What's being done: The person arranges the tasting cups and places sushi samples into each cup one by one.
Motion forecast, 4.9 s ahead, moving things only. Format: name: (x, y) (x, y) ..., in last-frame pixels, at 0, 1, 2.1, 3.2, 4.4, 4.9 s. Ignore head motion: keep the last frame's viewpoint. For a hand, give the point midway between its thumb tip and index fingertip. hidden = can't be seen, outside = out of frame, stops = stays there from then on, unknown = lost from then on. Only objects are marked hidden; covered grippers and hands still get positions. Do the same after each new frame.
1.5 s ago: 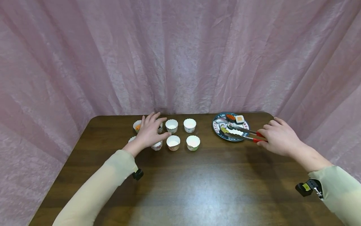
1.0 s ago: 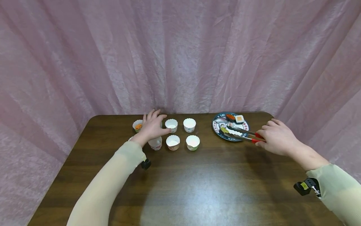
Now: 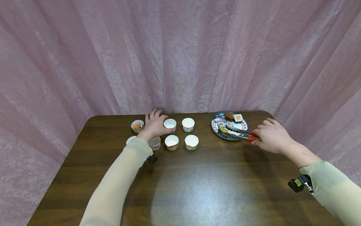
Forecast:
metal tongs with red handles: (248, 136) (247, 136) (246, 135) (246, 134) (246, 128) (236, 121)
yellow-green topped sushi: (223, 130) (223, 130) (223, 129) (224, 130) (224, 125) (213, 119)
right hand: (250, 139) (250, 139) (251, 139) (251, 137) (252, 129) (241, 123)

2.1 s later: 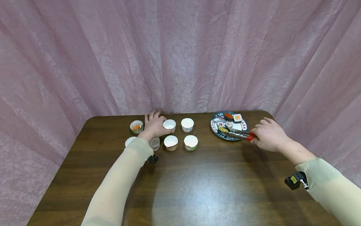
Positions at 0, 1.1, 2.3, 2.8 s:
metal tongs with red handles: (245, 135) (246, 134) (245, 128) (235, 121)
yellow-green topped sushi: (223, 129) (223, 130) (223, 125) (212, 119)
right hand: (250, 139) (251, 137) (251, 129) (240, 122)

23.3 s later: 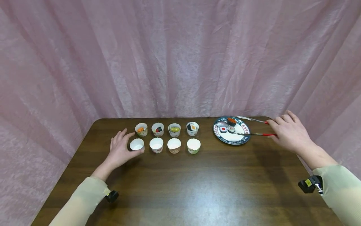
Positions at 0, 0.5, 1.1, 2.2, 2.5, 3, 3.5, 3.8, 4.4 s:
metal tongs with red handles: (263, 128) (267, 127) (257, 124) (253, 125) (253, 125) (254, 123) (250, 119) (238, 116) (207, 118)
red roe sushi: (232, 121) (232, 121) (232, 121) (232, 120) (232, 120) (233, 120) (227, 116) (215, 115) (185, 120)
right hand: (266, 129) (269, 128) (258, 126) (254, 127) (254, 127) (256, 125) (254, 120) (242, 117) (213, 117)

